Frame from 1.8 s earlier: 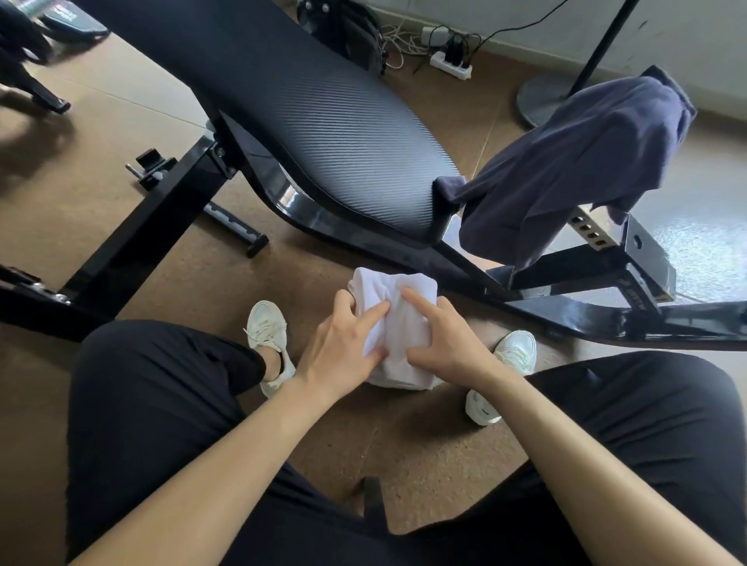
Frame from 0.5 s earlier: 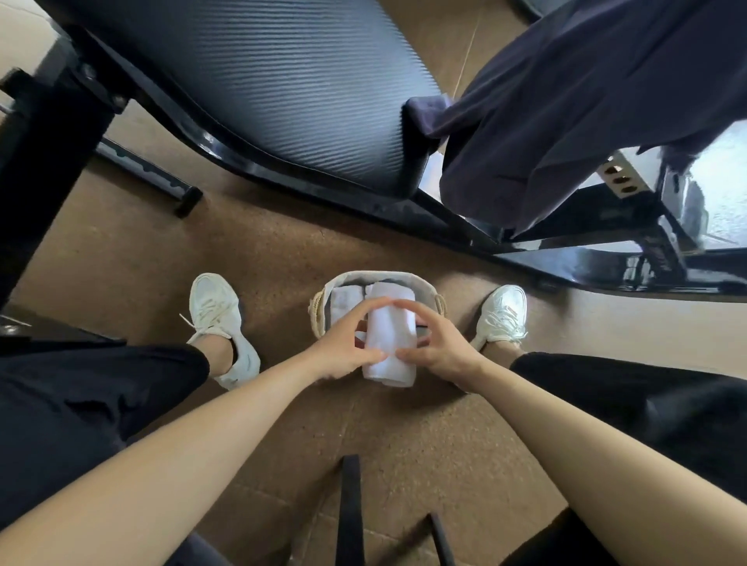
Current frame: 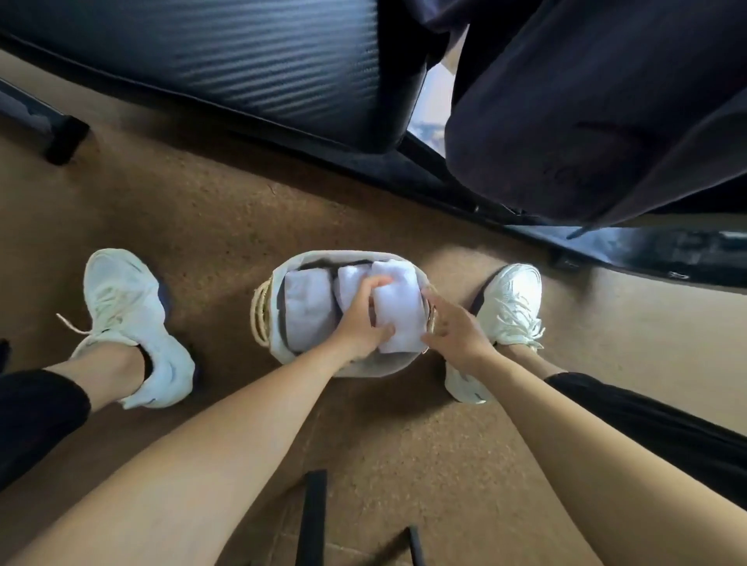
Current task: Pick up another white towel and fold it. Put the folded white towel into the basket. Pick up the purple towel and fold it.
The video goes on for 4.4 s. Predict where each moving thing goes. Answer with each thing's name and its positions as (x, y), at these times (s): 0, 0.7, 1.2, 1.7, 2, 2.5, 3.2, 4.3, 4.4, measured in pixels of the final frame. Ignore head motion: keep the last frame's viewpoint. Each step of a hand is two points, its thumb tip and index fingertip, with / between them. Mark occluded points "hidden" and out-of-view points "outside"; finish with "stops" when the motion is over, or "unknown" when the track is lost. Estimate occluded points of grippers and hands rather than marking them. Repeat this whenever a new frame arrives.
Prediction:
white towel: (398, 306) (395, 305) (397, 307) (395, 309) (389, 360) stops
purple towel: (595, 105) (595, 105) (595, 105) (595, 105) (595, 105) outside outside (337, 300) (333, 307)
left hand: (316, 291)/(298, 296) (387, 321)/(383, 287) (403, 331)/(393, 281) (390, 331)/(386, 278) (387, 267)/(379, 239) unknown
right hand: (417, 334)/(422, 286) (417, 328)/(422, 279) (420, 322)/(419, 279) (427, 335)/(420, 284) (487, 297)/(480, 281) unknown

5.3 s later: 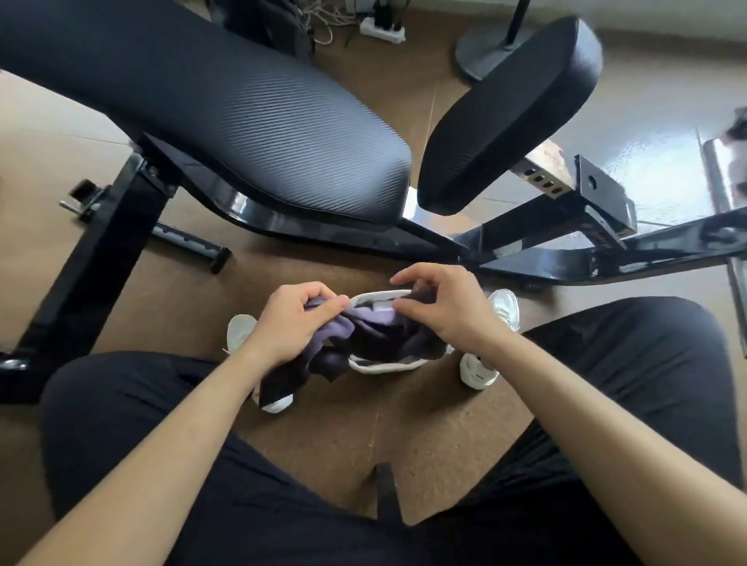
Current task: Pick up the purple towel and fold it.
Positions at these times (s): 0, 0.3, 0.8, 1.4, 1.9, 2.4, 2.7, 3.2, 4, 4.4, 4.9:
purple towel: (356, 336) (359, 359) (369, 339) (378, 332) (371, 344) (376, 355) (363, 348) (339, 326) (352, 310) (353, 308) (370, 305)
left hand: (345, 301)/(339, 314) (364, 322)/(360, 330) (318, 344)/(308, 344) (316, 300)/(328, 304) (356, 316)/(362, 304) (372, 329)/(373, 310) (353, 315)/(359, 306) (265, 278)/(277, 272) (256, 289)/(259, 291) (259, 295)/(265, 294) (277, 289)/(284, 288)
right hand: (395, 302)/(392, 286) (375, 330)/(376, 327) (438, 297)/(438, 297) (427, 308)/(422, 298) (379, 320)/(368, 307) (370, 314)/(376, 313) (372, 332)/(374, 327) (415, 338)/(412, 334) (445, 285)/(441, 276) (449, 282)/(447, 279) (454, 265)/(455, 272)

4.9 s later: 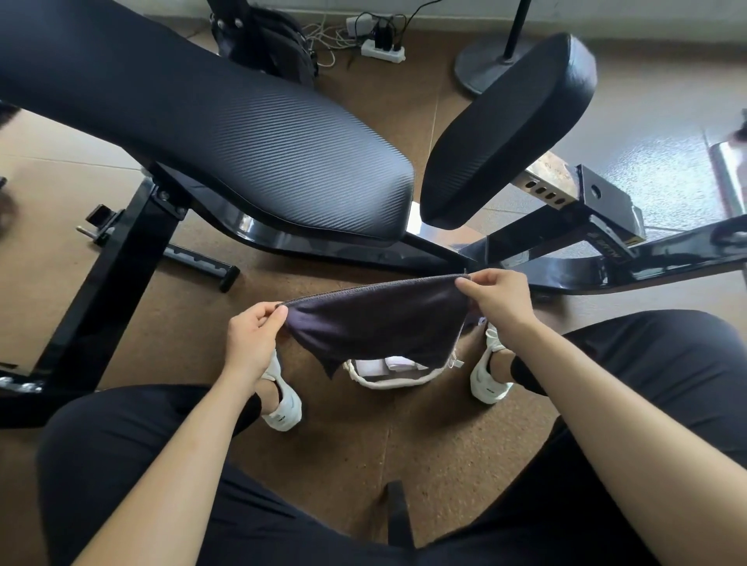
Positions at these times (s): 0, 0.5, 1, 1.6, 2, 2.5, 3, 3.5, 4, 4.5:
purple towel: (376, 321) (375, 329) (366, 331) (369, 356) (368, 329) (396, 354) (349, 339) (329, 341) (324, 331) (337, 320)
left hand: (282, 308)/(289, 307) (336, 322)/(343, 317) (367, 329)/(361, 318) (335, 333)/(342, 322) (317, 329)/(321, 318) (381, 327)/(377, 317) (329, 296)/(335, 301) (253, 277)/(266, 288) (227, 291)/(239, 299) (240, 293)/(250, 298)
right hand: (458, 280)/(459, 287) (408, 305)/(402, 304) (386, 336)/(360, 319) (403, 327)/(401, 320) (405, 311)/(403, 306) (390, 316)/(386, 310) (387, 348)/(383, 348) (403, 366)/(404, 362) (422, 335)/(411, 328) (440, 298)/(439, 292)

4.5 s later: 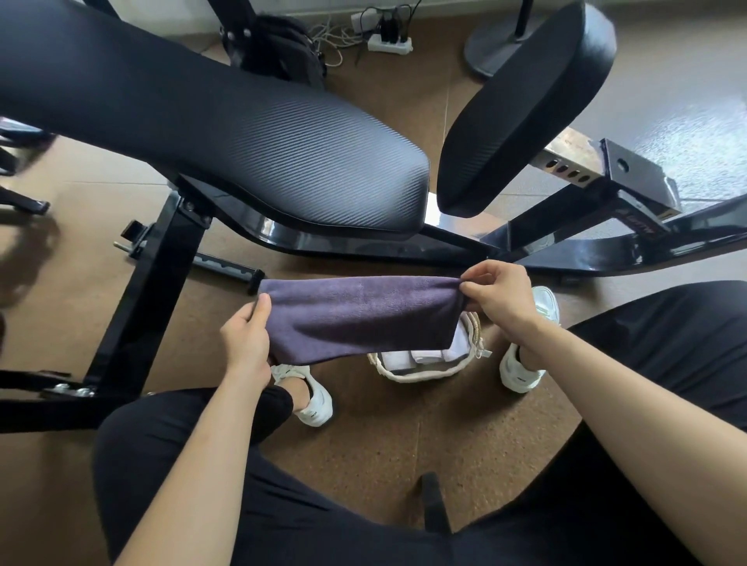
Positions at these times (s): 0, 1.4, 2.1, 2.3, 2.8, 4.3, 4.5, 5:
purple towel: (362, 315) (380, 318) (388, 310) (394, 314) (395, 320) (405, 342) (399, 333) (400, 330)
left hand: (267, 293)/(277, 298) (356, 305)/(354, 290) (362, 323)/(335, 270) (377, 339)/(353, 282) (370, 344)/(350, 280) (402, 349)/(383, 318) (396, 343)/(379, 314) (403, 345)/(396, 316)
right hand: (464, 287)/(462, 281) (410, 312)/(417, 269) (415, 330)/(398, 275) (413, 332)/(399, 281) (420, 327)/(408, 277) (404, 359)/(400, 318) (400, 350)/(395, 313) (406, 347)/(399, 316)

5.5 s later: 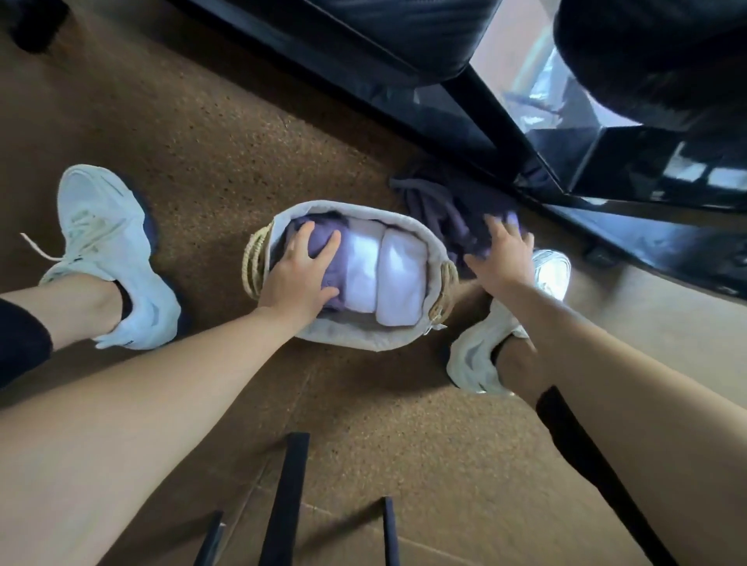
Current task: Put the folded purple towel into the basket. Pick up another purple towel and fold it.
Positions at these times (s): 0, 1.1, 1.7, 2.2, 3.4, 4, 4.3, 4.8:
purple towel: (321, 257) (322, 290) stops
purple towel: (461, 216) (470, 322) (312, 435) (204, 414) (194, 412) (371, 355) (320, 381) (284, 438)
left hand: (333, 287)/(331, 231) (324, 456)/(354, 326) unknown
right hand: (473, 258)/(485, 221) (543, 510)/(498, 482) unknown

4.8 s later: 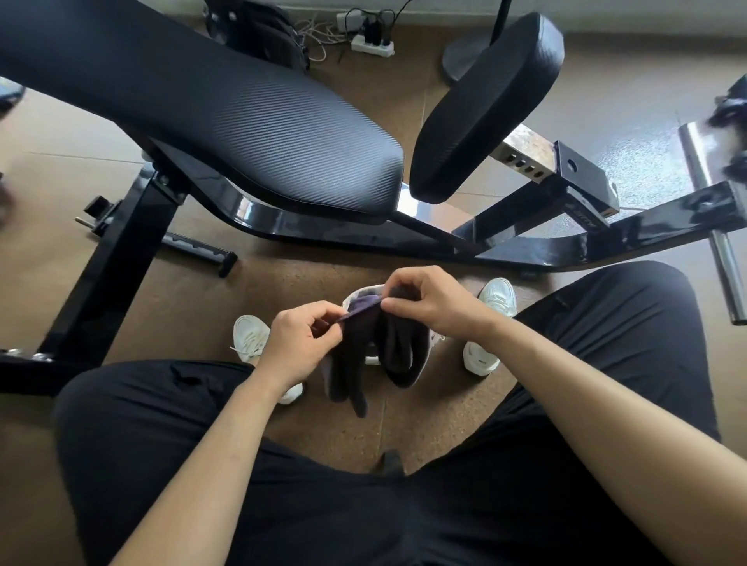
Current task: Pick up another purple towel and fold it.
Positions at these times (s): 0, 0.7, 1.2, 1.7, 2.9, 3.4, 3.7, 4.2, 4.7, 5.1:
purple towel: (376, 341) (415, 295) (402, 284) (376, 326) (369, 350) (347, 322) (328, 332) (341, 312) (350, 304) (370, 290)
left hand: (339, 328)/(350, 319) (326, 341)/(335, 342) (301, 298)/(314, 309) (328, 301)/(334, 293) (358, 310)/(369, 302) (320, 288)/(340, 291) (272, 284)/(285, 280) (242, 282)/(253, 281) (255, 285)/(263, 282) (277, 293)/(275, 279)
right hand: (383, 303)/(386, 304) (478, 206)/(477, 208) (488, 221)/(484, 221) (414, 275)/(406, 271) (359, 315)/(370, 309) (361, 342)/(362, 332) (392, 335)/(389, 332) (421, 301)/(409, 278) (433, 277)/(437, 272) (452, 251)/(453, 246)

